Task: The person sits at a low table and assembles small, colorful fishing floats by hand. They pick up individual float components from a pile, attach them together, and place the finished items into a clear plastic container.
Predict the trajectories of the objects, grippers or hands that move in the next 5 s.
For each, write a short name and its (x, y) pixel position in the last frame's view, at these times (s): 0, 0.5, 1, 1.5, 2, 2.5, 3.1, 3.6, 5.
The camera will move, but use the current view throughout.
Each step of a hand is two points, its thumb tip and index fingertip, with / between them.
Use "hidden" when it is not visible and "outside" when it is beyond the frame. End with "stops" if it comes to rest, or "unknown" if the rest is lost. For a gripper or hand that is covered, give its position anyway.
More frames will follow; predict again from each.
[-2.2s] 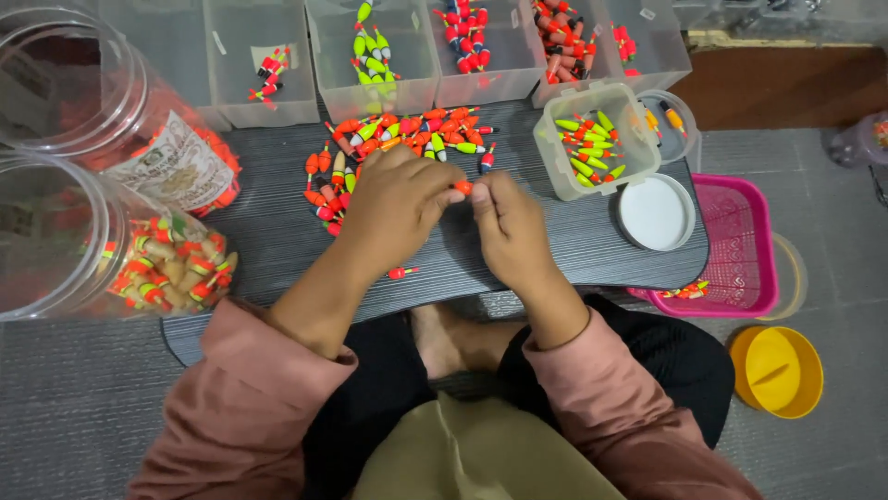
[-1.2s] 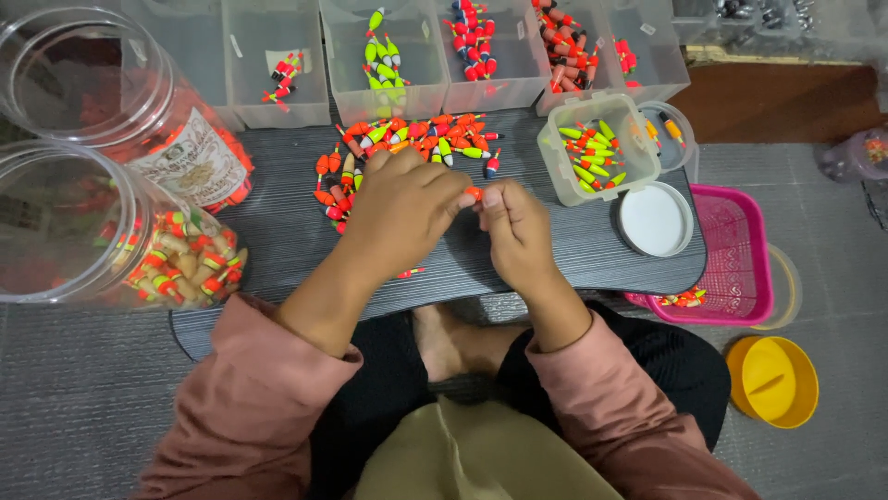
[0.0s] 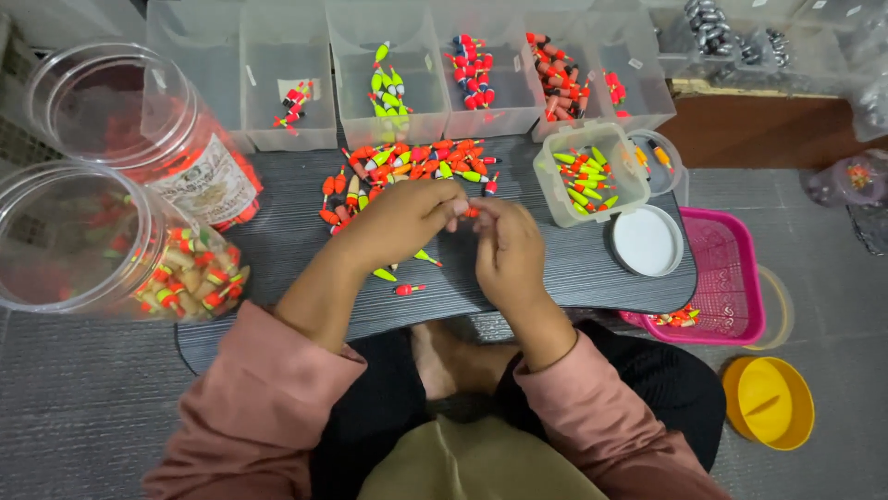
left hand: (459, 207)/(463, 220) (477, 218)/(480, 204) (477, 219)/(481, 204) (488, 220)/(494, 205) (434, 199)/(447, 189) (257, 106)/(206, 45) (436, 176)/(443, 157) (441, 183)/(442, 175) (437, 168)/(434, 179)
right hand: (485, 215)/(471, 205) (497, 214)/(487, 198) (503, 212)/(497, 199) (510, 209)/(507, 194) (495, 193)/(490, 181) (473, 175)/(480, 154) (471, 170)/(470, 149) (448, 184)/(454, 171) (448, 182)/(452, 171)

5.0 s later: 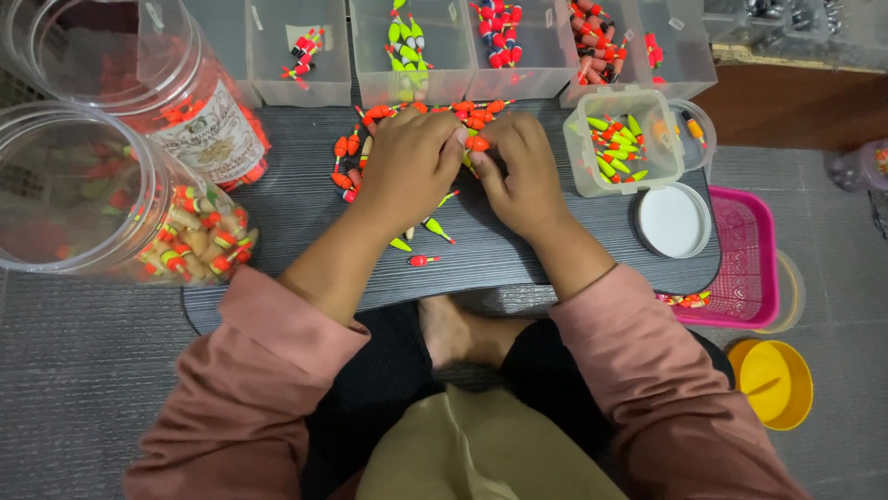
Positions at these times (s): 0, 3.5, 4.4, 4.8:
orange fishing float: (476, 143) outside hidden hidden
left hand: (461, 134)/(456, 147) outside unknown
right hand: (472, 150)/(477, 138) outside (353, 149)/(340, 139) (401, 117)/(389, 90)

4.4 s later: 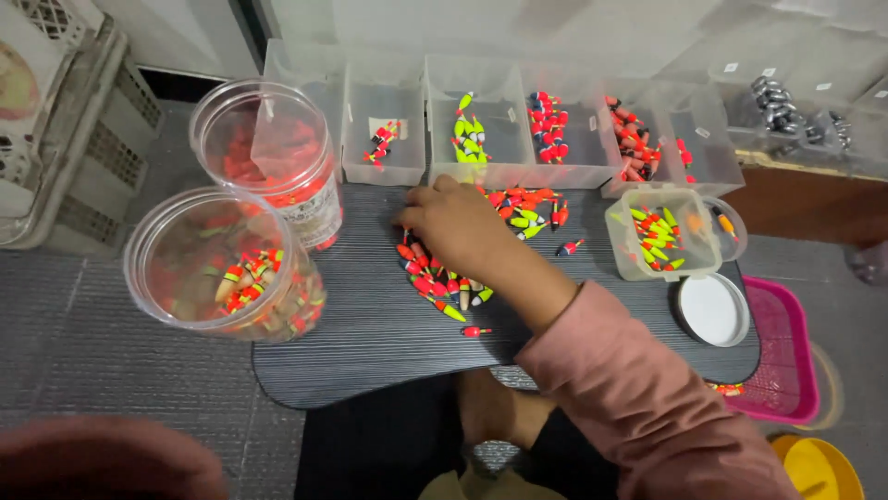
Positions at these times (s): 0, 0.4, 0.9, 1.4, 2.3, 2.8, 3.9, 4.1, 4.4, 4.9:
orange fishing float: hidden hidden (513, 208) (514, 211) (426, 155) hidden hidden hidden hidden hidden
right hand: (418, 238)/(406, 229) (471, 218)/(462, 194) (514, 214)/(515, 202) (517, 212)/(513, 202) (520, 211)/(515, 199) (472, 256)/(470, 235) (468, 265)/(475, 247) (503, 211)/(500, 198) (517, 203)/(519, 193) (524, 200)/(521, 191)

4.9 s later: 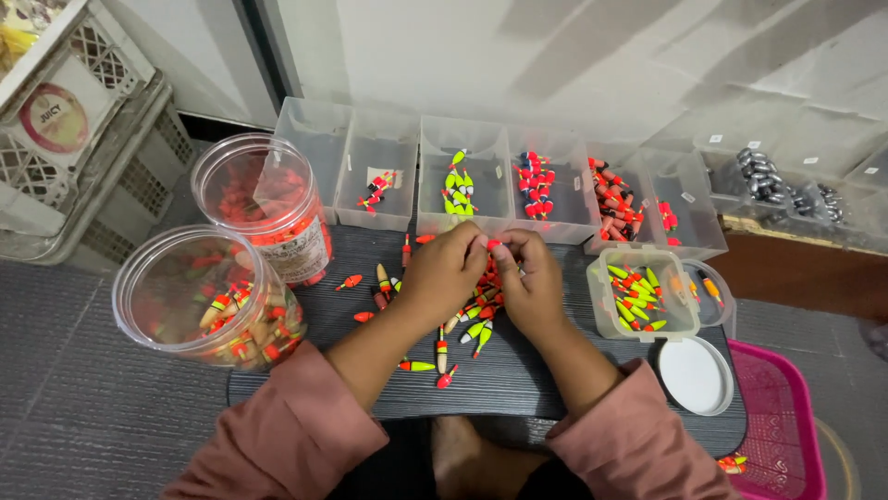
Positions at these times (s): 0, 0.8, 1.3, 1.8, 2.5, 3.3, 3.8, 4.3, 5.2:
pink-red fishing float: hidden hidden hidden hidden hidden (493, 242) (497, 242) (500, 246) (524, 231)
left hand: (484, 243)/(480, 251) (480, 239)/(475, 253) (478, 233)/(481, 237) (470, 237)/(472, 240) (477, 260)/(474, 253) (477, 248)/(478, 243) (488, 243)/(484, 243) (490, 245)/(489, 252) (498, 247)/(493, 233)
right hand: (500, 245)/(499, 237) (496, 251)/(504, 233) (511, 241)/(519, 236) (523, 239)/(522, 225) (482, 261)/(486, 246) (496, 246)/(499, 233) (500, 243)/(500, 235) (503, 244)/(502, 238) (518, 236)/(521, 222)

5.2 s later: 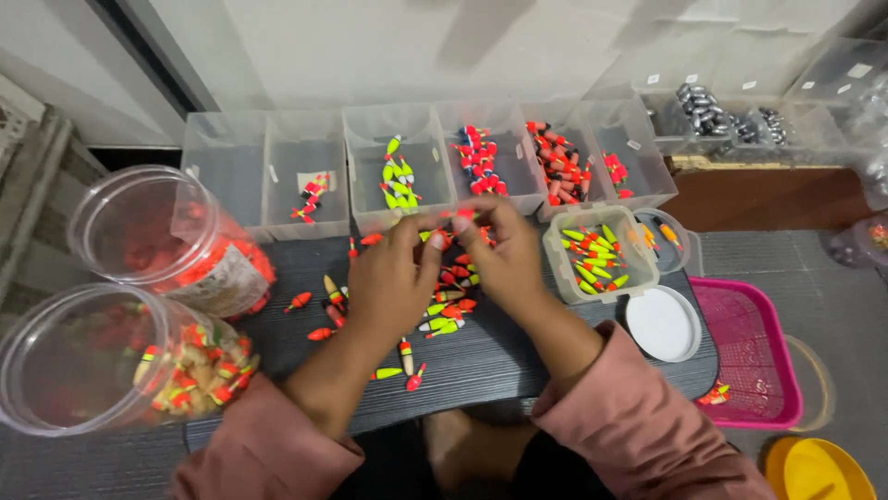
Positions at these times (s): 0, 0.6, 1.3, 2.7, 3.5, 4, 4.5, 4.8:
pink-red fishing float: (465, 214) (615, 155) hidden hidden hidden hidden hidden hidden
red and navy fishing float: hidden (515, 276) (518, 272) (496, 283) (506, 174) hidden hidden hidden
left hand: (439, 236)/(432, 222) (459, 286)/(472, 269) (475, 282)/(483, 264) (473, 288)/(472, 283) (454, 265)/(459, 246) (462, 285)/(468, 269) (432, 235)/(429, 232) (436, 237)/(437, 224)
right hand: (459, 220)/(460, 204) (611, 159)/(625, 155) (506, 285)/(508, 265) (494, 294)/(493, 278) (505, 189)/(514, 168) (483, 284)/(481, 273) (453, 232)/(451, 226) (452, 233)/(447, 239)

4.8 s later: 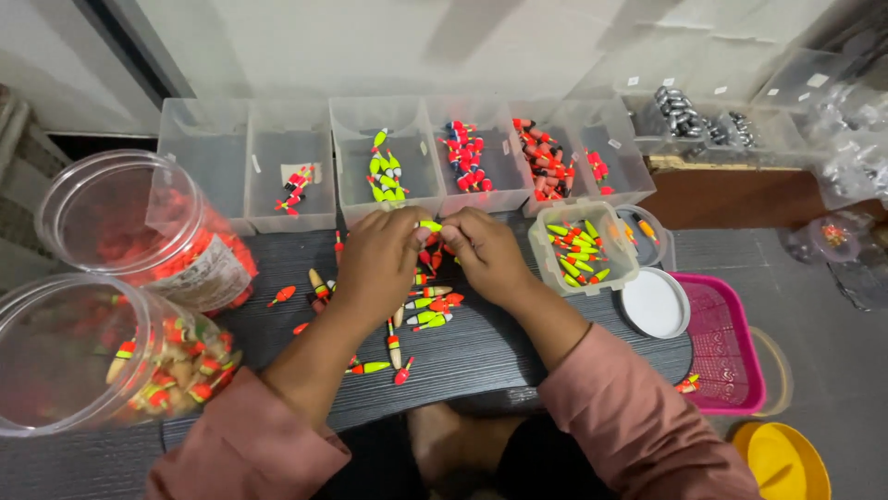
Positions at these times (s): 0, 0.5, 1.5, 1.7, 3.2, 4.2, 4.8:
yellow float with white tip: (430, 226) (436, 223) (64, 335) (31, 310) (383, 138) stops
yellow fishing float: hidden hidden (434, 316) (430, 313) (445, 234) hidden hidden
small red fishing float: hidden hidden hidden hidden hidden (421, 252) (434, 226)
left hand: (429, 228)/(430, 216) (433, 227)/(437, 216) (41, 360)/(24, 327) (30, 326)/(18, 291) (435, 232)/(440, 229) (412, 245)/(409, 245) (432, 233)/(427, 236)
right hand: (444, 225)/(439, 231) (456, 223)/(449, 234) (430, 329)/(424, 312) (430, 322)/(421, 307) (460, 232)/(458, 253) (428, 265)/(438, 257) (441, 229)/(438, 229)

